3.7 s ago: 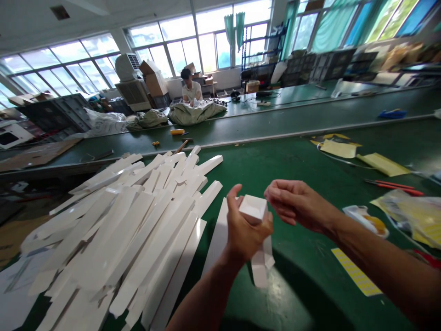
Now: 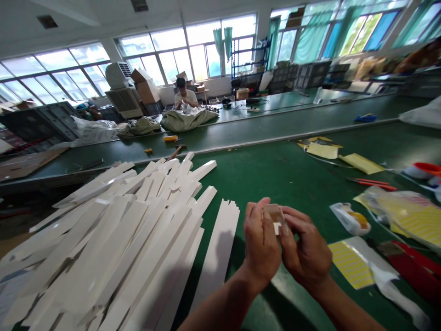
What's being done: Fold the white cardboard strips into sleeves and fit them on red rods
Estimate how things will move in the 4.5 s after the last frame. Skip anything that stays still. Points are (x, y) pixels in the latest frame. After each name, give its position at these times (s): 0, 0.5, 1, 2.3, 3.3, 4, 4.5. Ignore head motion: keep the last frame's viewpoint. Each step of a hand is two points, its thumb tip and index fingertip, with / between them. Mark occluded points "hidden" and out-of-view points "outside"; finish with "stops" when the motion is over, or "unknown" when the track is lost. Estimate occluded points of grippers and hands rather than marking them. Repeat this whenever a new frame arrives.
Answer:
white cardboard sleeve: (275, 222) (270, 222) (274, 229) (277, 234) (175, 272) (181, 276) (181, 276)
left hand: (266, 212)/(271, 200) (267, 218)/(269, 195) (294, 239)/(255, 203) (296, 242)/(257, 209) (208, 221)/(199, 201) (229, 242)/(217, 224) (230, 248)/(213, 228)
right hand: (283, 228)/(280, 217) (277, 217)/(276, 212) (276, 223)/(266, 225) (274, 229)/(281, 235) (240, 233)/(242, 231) (226, 229)/(227, 233) (227, 228)/(227, 234)

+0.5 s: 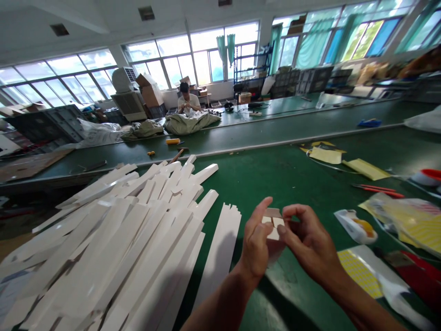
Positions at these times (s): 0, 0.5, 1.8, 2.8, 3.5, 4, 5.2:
white cardboard sleeve: (274, 230) (274, 236) (279, 243) (176, 278) (191, 279) stops
white cardboard sleeve: (220, 253) (220, 253) (220, 253) (220, 253) (219, 256) (220, 253) (257, 237)
left hand: (269, 224)/(271, 201) (297, 247)/(257, 209) (299, 250)/(259, 215) (210, 226)/(201, 205) (230, 247)/(218, 228) (231, 253)/(214, 232) (271, 239)/(241, 207)
right hand: (280, 224)/(279, 218) (278, 230)/(269, 231) (277, 236)/(284, 243) (242, 238)/(244, 236) (227, 234)/(228, 238) (229, 233)/(229, 239) (270, 227)/(250, 208)

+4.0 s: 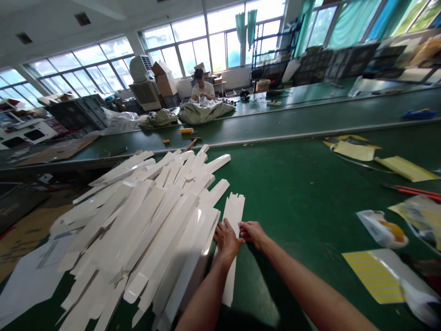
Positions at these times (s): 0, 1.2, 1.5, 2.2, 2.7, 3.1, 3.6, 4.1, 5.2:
white cardboard sleeve: (232, 237) (278, 220) (270, 211) (295, 227) (311, 232) (311, 232) (299, 233) (297, 238) (281, 231)
left hand: (241, 240)/(225, 219) (285, 229)/(255, 197) (282, 222)/(265, 202) (294, 240)/(275, 222) (288, 222)/(285, 209) (281, 213)/(285, 200) (282, 220)/(282, 206) (309, 245)/(268, 205) (297, 239)/(259, 200)
right hand: (239, 221)/(239, 226) (287, 217)/(265, 198) (263, 250)/(261, 244) (296, 216)/(293, 210) (304, 229)/(297, 216) (301, 235)/(297, 228) (294, 224)/(283, 219) (290, 235)/(277, 231) (276, 228)/(284, 222)

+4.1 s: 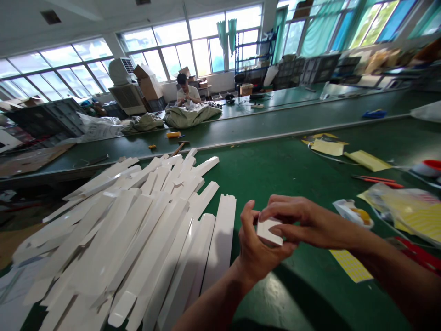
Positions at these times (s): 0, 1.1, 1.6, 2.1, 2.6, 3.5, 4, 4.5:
white cardboard sleeve: (269, 233) (256, 228) (192, 257) (203, 257) (203, 257) (203, 257) hidden hidden
white cardboard sleeve: (222, 239) (222, 239) (222, 239) (227, 226) (255, 222) (261, 218) (258, 209) (251, 212)
left hand: (290, 237)/(252, 203) (279, 233)/(244, 200) (222, 220)/(217, 209) (233, 233)/(224, 218) (258, 238)/(251, 223) (280, 231)/(265, 220) (264, 202)/(256, 194) (256, 205)/(261, 196)
right hand: (271, 230)/(260, 228) (259, 225)/(266, 218) (233, 228)/(237, 233) (232, 226)/(236, 233) (249, 202)/(252, 204) (258, 244)/(260, 238) (251, 243)/(250, 228) (262, 200)/(261, 195)

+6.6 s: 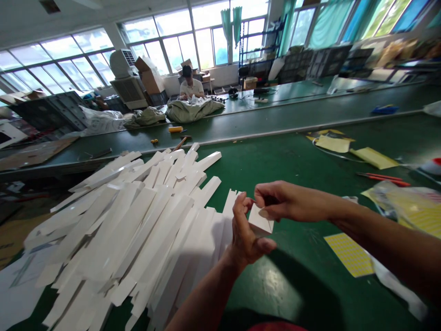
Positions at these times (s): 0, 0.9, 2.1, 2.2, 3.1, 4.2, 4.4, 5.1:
white cardboard sleeve: (260, 222) (210, 241) stops
white cardboard sleeve: (228, 222) (231, 223) (259, 254) (263, 251) (273, 209) (260, 205) stops
left hand: (281, 247)/(242, 196) (240, 221)/(230, 207) (251, 229)/(247, 221) (255, 224)/(255, 215) (279, 222)/(274, 211) (253, 200)/(253, 194) (253, 203)/(253, 188) (252, 195)/(255, 179)
right hand: (264, 214)/(270, 212) (239, 220)/(239, 226) unknown

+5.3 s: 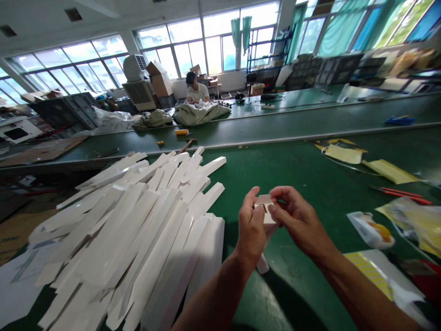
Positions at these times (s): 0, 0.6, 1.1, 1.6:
white cardboard sleeve: (267, 221) (271, 226) (275, 228) (275, 230)
left hand: (261, 203)/(259, 187) (297, 243)/(256, 195) (312, 250)/(259, 200) (306, 245)/(258, 201)
right hand: (270, 205)/(267, 195) (274, 222)/(267, 219) (279, 222)/(278, 222) (271, 216)/(283, 215)

